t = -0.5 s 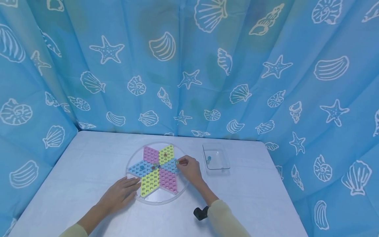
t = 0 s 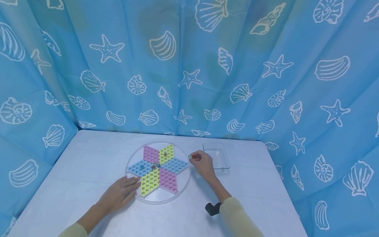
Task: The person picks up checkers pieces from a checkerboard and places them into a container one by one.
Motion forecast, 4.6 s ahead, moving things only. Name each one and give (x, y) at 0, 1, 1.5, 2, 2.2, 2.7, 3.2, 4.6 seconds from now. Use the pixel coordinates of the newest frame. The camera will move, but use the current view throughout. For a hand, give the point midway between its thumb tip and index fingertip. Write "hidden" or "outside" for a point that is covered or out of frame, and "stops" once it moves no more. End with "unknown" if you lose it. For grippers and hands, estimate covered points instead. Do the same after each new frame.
green glass marble: (190, 157) (210, 156) (210, 157) (209, 159) (209, 159) (209, 161) (209, 160) hidden
right hand: (193, 156) (212, 154) (212, 156) (212, 159) (212, 159) (211, 161) (211, 160) (211, 154)

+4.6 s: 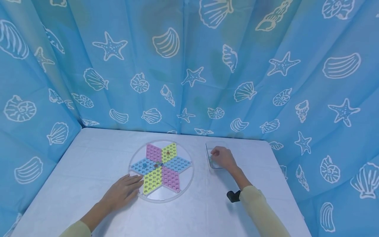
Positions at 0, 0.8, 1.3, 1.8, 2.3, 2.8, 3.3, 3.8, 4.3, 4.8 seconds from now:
right hand: (214, 154) (201, 149) (191, 150) (182, 154) (178, 153) (174, 153) stops

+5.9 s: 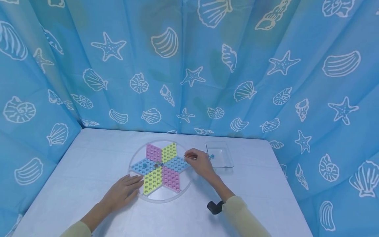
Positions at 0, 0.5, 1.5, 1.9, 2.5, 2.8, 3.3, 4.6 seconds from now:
red glass marble: (185, 156) (202, 155) (216, 157) (214, 159) (212, 163) (212, 163) (211, 163) (212, 166)
right hand: (188, 155) (204, 154) (217, 157) (215, 159) (212, 162) (212, 162) (212, 162) (209, 148)

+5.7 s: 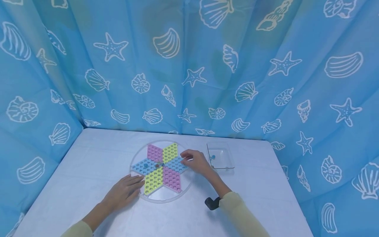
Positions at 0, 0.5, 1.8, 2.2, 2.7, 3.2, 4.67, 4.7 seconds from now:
dark blue glass marble: (163, 165) (163, 165) (163, 165) (163, 165) (163, 164) (163, 164) (169, 162) (170, 162)
right hand: (184, 157) (177, 162) (169, 162) (167, 162) (167, 162) (167, 163) (173, 161) (174, 161)

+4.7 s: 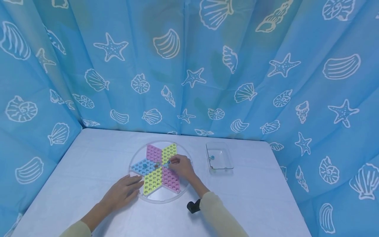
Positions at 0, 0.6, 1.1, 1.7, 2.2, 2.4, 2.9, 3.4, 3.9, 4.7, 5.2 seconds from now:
dark blue glass marble: (169, 162) (179, 155) (188, 153) (202, 151) (213, 152) (215, 154) (213, 159) stops
right hand: (173, 161) (182, 154) (191, 152) (205, 150) (215, 151) (216, 152) (215, 158) stops

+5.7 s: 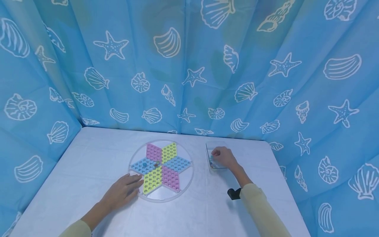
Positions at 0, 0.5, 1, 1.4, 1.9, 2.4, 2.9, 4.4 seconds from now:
right hand: (215, 154) (208, 149) (195, 148) (186, 152) (177, 157) (169, 159) (165, 160) (162, 160)

